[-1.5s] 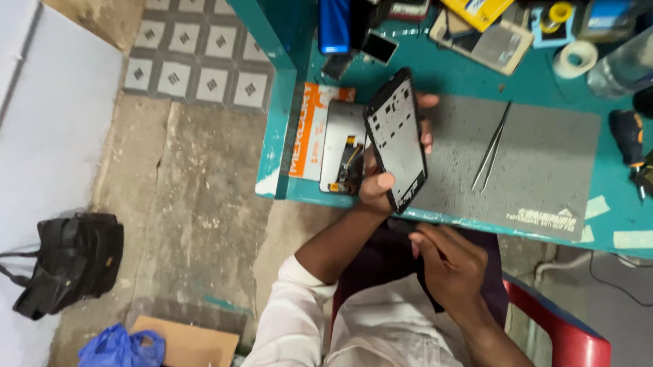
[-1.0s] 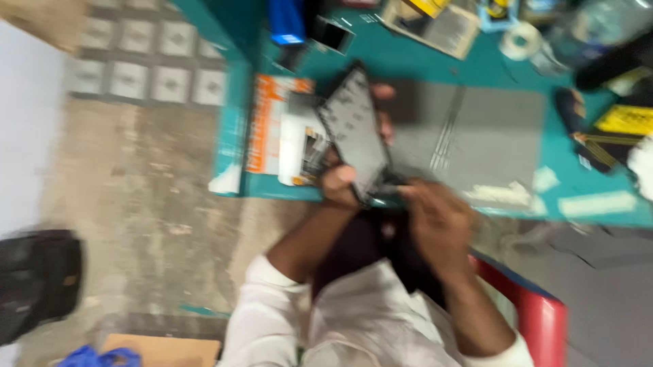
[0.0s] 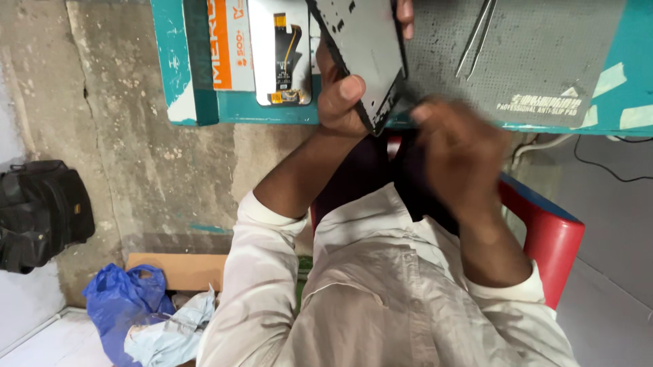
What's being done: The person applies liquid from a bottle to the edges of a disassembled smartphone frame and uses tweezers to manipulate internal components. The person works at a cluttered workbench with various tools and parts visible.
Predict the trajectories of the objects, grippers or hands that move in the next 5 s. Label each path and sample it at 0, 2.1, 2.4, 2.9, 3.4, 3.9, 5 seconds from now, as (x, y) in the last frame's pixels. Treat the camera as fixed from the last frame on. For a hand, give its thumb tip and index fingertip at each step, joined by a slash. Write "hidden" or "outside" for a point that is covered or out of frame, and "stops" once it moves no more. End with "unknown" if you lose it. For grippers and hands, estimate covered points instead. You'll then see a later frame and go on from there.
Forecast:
black smartphone frame with silver plate: (362, 46) (334, 10) (335, 39) (339, 70) (325, 70) (326, 58) (319, 61)
green and black cleaning brush: (408, 100) (601, 35) stops
dark bottle with white label: hidden hidden outside hidden outside outside (608, 34)
left hand: (353, 87)/(377, 14) (355, 119)/outside (357, 156)/outside (366, 200)/outside (328, 96)/outside (374, 175)/outside (383, 157)/outside
right hand: (434, 116)/(423, 113) outside (622, 55)/outside (581, 59)/(646, 5) (605, 62)/(637, 2) (580, 70)/(609, 14) (546, 98)/(566, 76)

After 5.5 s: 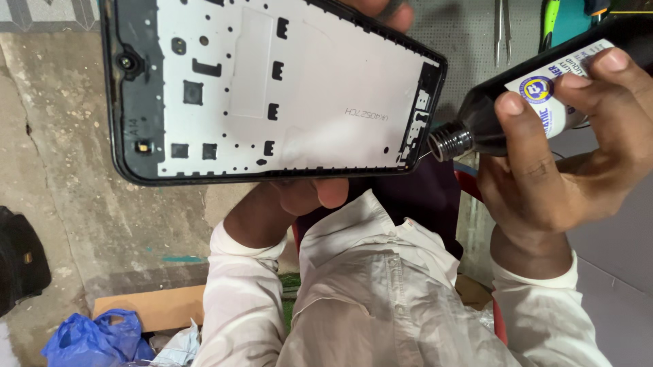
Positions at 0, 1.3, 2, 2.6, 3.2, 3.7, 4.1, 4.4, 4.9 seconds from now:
black smartphone frame with silver plate: (270, 84) (468, 89) (518, 170) (510, 186) (398, 89) (337, 58) (396, 42) (405, 28) (394, 28)
phone display panel with flex cable: hidden (236, 75) (253, 61) (252, 68) (256, 66) (225, 64) (243, 48) stops
left hand: (346, 168)/outside (463, 198)/(425, 79) (482, 281)/(485, 151) (484, 273)/(481, 162) (349, 150)/(316, 54) (346, 108)/(305, 23) (389, 33)/outside (405, 20)/outside (378, 31)/outside

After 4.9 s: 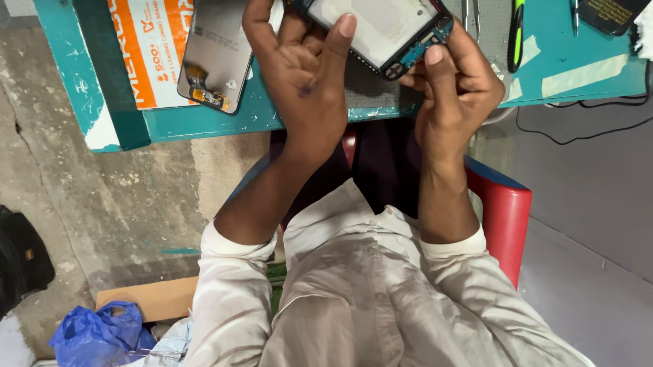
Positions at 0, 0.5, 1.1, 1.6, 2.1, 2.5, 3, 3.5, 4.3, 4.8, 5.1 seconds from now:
black smartphone frame with silver plate: (367, 22) (349, 19) (359, 27) (379, 44) (380, 42) (380, 43) (383, 40) (382, 37) (383, 75) (355, 74) (345, 85)
left hand: (350, 27)/outside (351, 44)/(286, 12) (328, 60)/(322, 25) (344, 83)/(344, 52) (348, 89)/(345, 56) (352, 87)/(348, 57) (354, 86)/(353, 57) (354, 82)/(356, 51) (347, 93)/(319, 14) (312, 111)/(334, 64) (317, 109)/(326, 71)
right hand: (435, 43)/(439, 6) (425, 29)/(424, 23) (446, 20)/outside (436, 17)/(456, 7) (435, 14)/outside (437, 14)/(456, 4) (440, 8)/(458, 0) (437, 7)/(455, 2) (496, 86)/(496, 95) (426, 137)/(439, 136) (391, 144)/(406, 118)

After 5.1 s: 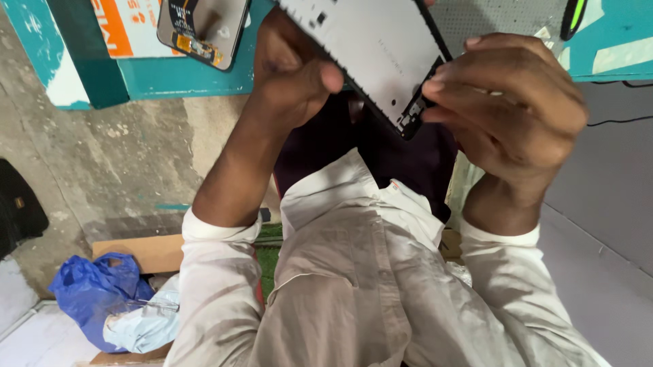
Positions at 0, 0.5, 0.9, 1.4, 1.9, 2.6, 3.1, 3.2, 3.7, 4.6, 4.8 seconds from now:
black smartphone frame with silver plate: (367, 46) (380, 33) (337, 40) (171, 40) (197, 24) (249, 5) (233, 13) (230, 13) (180, 12) stops
phone display panel with flex cable: (204, 25) (204, 25) (212, 29) (223, 34) (233, 38) (237, 31) (234, 37) (236, 37) hidden hidden hidden
left hand: (330, 76)/(344, 26) (278, 16)/(287, 33) (210, 33)/(216, 40) (16, 79)/outside (29, 56)/(31, 74) (75, 37)/(69, 57) (64, 50)/(56, 68) (62, 50)/(57, 72) (24, 54)/(35, 56) (41, 54)/(42, 42) (42, 57)/(34, 37)
right hand: (417, 124)/(439, 93) (378, 107)/(395, 80) (352, 91)/(349, 89) (287, 8)/(285, 6) (227, 25)/(241, 27) (229, 34)/(223, 26) (219, 64)/(217, 41) (218, 70)/(218, 41) (224, 28)/(219, 6) (201, 7)/outside (205, 9)/outside

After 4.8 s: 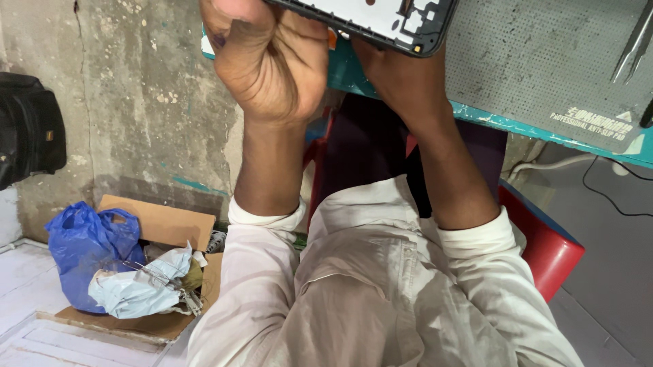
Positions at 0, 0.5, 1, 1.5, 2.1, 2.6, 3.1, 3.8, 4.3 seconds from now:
left hand: (246, 15)/outside (246, 12)/(257, 0) (246, 13)/(252, 3) (247, 19)/(263, 7) (244, 7)/(254, 10) (248, 12)/(261, 19) (250, 13)/(263, 10) (251, 7)/(256, 10) (250, 9)/(260, 4)
right hand: (344, 19)/(356, 6) (341, 14)/(361, 6) (372, 18)/(373, 14) (352, 16)/(362, 8) (374, 7)/(371, 3) (369, 14)/(374, 13) (354, 13)/(368, 8) (337, 21)/(351, 6) (340, 20)/(337, 8)

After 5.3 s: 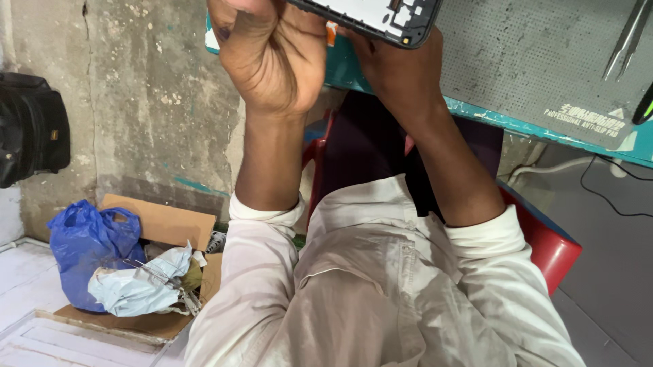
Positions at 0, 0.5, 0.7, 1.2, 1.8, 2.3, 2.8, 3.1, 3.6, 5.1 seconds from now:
black smartphone frame with silver plate: (367, 14) (371, 14) (370, 15) (366, 14) (363, 15) (353, 11) (492, 44) (479, 33) (450, 19) (475, 20)
green and black cleaning brush: (644, 106) (644, 106) (644, 106) (644, 106) (644, 106) (644, 106) outside outside hidden outside
metal tweezers: (624, 41) (624, 41) (624, 41) (624, 41) (624, 41) (624, 41) (624, 41) (624, 41) (640, 56) (559, 23)
left hand: (250, 7)/(260, 6) (252, 4)/(261, 8) (253, 4)/outside (247, 5)/(259, 21) (242, 6)/(257, 6) (249, 2)/outside (471, 74)/(470, 13) (476, 72)/(469, 5) (443, 78)/(448, 29) (447, 89)/outside
right hand: (338, 19)/(350, 13) (342, 20)/(343, 13) (342, 17)/(344, 12) (350, 15)/(343, 8) (339, 18)/(350, 18) (453, 3)/outside outside/(651, 55) outside (643, 39)/outside (544, 29)/(550, 26)

